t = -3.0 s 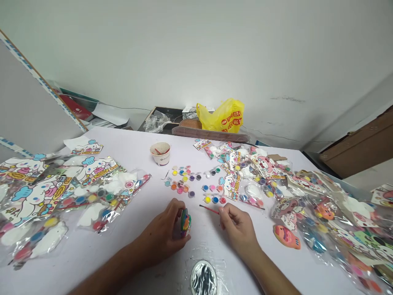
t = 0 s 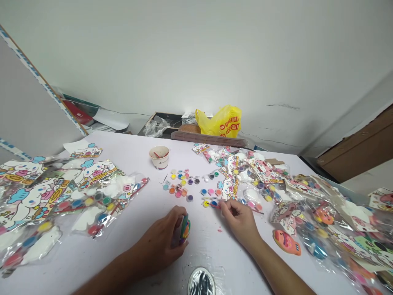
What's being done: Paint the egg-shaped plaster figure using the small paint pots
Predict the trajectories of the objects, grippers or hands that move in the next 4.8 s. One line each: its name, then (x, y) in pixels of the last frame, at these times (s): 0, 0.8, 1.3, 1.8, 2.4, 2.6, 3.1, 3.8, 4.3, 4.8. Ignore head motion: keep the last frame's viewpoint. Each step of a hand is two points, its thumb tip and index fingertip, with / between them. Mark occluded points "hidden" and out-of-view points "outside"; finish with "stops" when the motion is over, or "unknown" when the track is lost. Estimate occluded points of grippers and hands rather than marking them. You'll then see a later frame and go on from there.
thin red paintbrush: (216, 206) (216, 206) (217, 205) (216, 209) (216, 210) (215, 211) (209, 224) (209, 224) (209, 222) (207, 226)
left hand: (182, 241)/(185, 222) (181, 242)/(185, 221) (181, 241)/(185, 222) (180, 238)/(185, 219) (181, 234)/(184, 212) (181, 233)/(183, 213) (183, 234)/(185, 219) (183, 235)/(185, 222) stops
right hand: (221, 202)/(229, 218) (220, 204)/(230, 219) (222, 202)/(228, 219) (221, 206)/(227, 220) (221, 206)/(228, 221) (222, 208)/(226, 223) (215, 219)/(217, 232) (214, 219)/(216, 235) (213, 218)/(216, 236) (211, 220)/(214, 237)

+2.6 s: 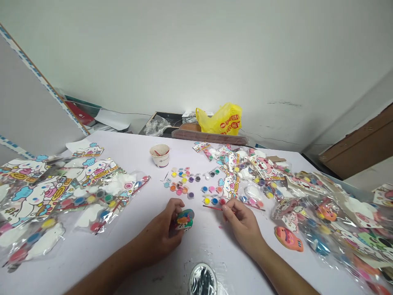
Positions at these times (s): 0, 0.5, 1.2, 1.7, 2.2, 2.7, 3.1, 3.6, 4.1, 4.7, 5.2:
thin red paintbrush: (216, 207) (210, 221) (210, 221) (209, 218) (208, 222) (208, 222) (210, 217) (205, 224) (206, 219) (203, 227) (204, 224)
left hand: (182, 230)/(184, 210) (184, 230)/(186, 215) (184, 231)/(186, 219) (183, 232)/(187, 220) (182, 232)/(188, 220) (184, 231)/(186, 223) (183, 231)/(185, 223) (184, 230)/(183, 223) (181, 232)/(185, 226) (176, 231)/(184, 224) (178, 229)/(183, 223)
right hand: (223, 205)/(227, 219) (216, 216)/(218, 229) (215, 215)/(217, 231) (214, 214)/(217, 232) (212, 216)/(215, 234) (214, 214)/(217, 231) (214, 213)/(218, 231) (207, 223)/(217, 237) (208, 222)/(221, 239) stops

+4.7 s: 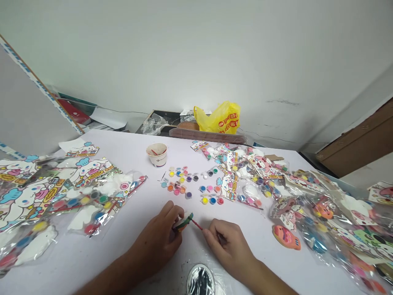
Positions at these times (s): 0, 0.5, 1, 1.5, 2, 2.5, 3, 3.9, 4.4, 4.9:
thin red paintbrush: (200, 228) (202, 225) (209, 210) (212, 206) (211, 206) (211, 206) (209, 217) (203, 223) stops
left hand: (173, 232)/(181, 224) (176, 230)/(180, 223) (179, 230)/(181, 223) (179, 232)/(182, 226) stops
right hand: (205, 228)/(219, 243) (206, 225)/(219, 240) (212, 215)/(224, 230) (215, 208)/(227, 222) (215, 208)/(227, 221) (215, 208)/(226, 221) (216, 221)/(227, 237) (209, 229)/(220, 244) (209, 229)/(219, 245) (208, 230)/(217, 246)

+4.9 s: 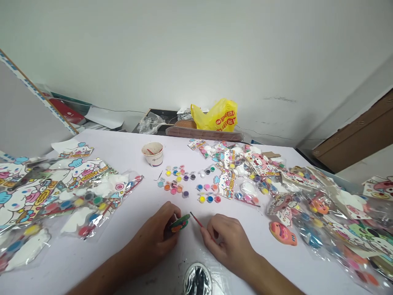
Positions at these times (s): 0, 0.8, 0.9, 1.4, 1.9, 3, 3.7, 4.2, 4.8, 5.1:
thin red paintbrush: (200, 223) (200, 223) (197, 228) (199, 224) (199, 222) (198, 225) (210, 204) (210, 205) (210, 203) (195, 228)
right hand: (205, 229)/(213, 245) (205, 228)/(213, 244) (204, 230)/(212, 245) (205, 229)/(213, 244) (205, 228)/(213, 244) (205, 228)/(215, 243) (213, 206)/(224, 220) (212, 205)/(225, 217) (215, 206)/(226, 219) (202, 232)/(214, 246)

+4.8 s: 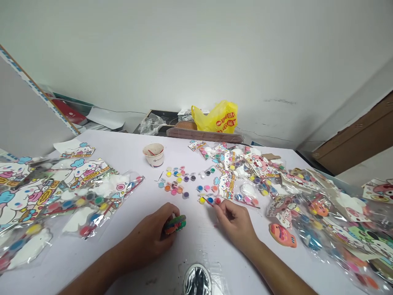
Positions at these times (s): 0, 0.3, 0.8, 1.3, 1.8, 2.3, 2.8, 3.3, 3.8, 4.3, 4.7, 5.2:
thin red paintbrush: (210, 204) (195, 228) (193, 229) (193, 229) (197, 223) (197, 222) (194, 228) (196, 226) (193, 223) (195, 222) (192, 228) (194, 228)
left hand: (174, 234)/(175, 225) (176, 232)/(177, 227) (177, 231)/(176, 226) (176, 232)/(177, 227) (176, 232)/(177, 227) (176, 232)/(177, 227) (178, 230)/(178, 226) (176, 230)/(176, 225) (177, 231)/(178, 224) (178, 228)/(175, 225) (177, 225)/(175, 223) (178, 224)/(176, 222)
right hand: (216, 207)/(226, 221) (203, 233)/(214, 247) (200, 232)/(212, 247) (200, 231)/(213, 244) (200, 229)/(214, 243) (201, 227)/(214, 241) (201, 229)/(214, 243) (201, 228)/(213, 242) (197, 226)/(206, 239) (201, 225)/(210, 240) (200, 231)/(209, 244) (200, 228)/(210, 244)

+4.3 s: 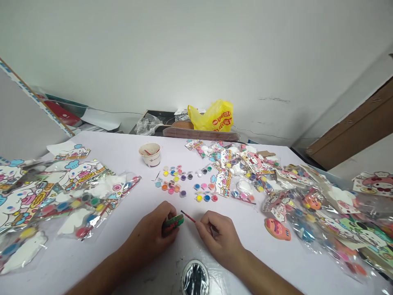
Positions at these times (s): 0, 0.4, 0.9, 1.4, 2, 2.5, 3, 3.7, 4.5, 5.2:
thin red paintbrush: (192, 220) (189, 225) (191, 225) (190, 225) (191, 220) (189, 224) (187, 228) (192, 220) (192, 220) (193, 217)

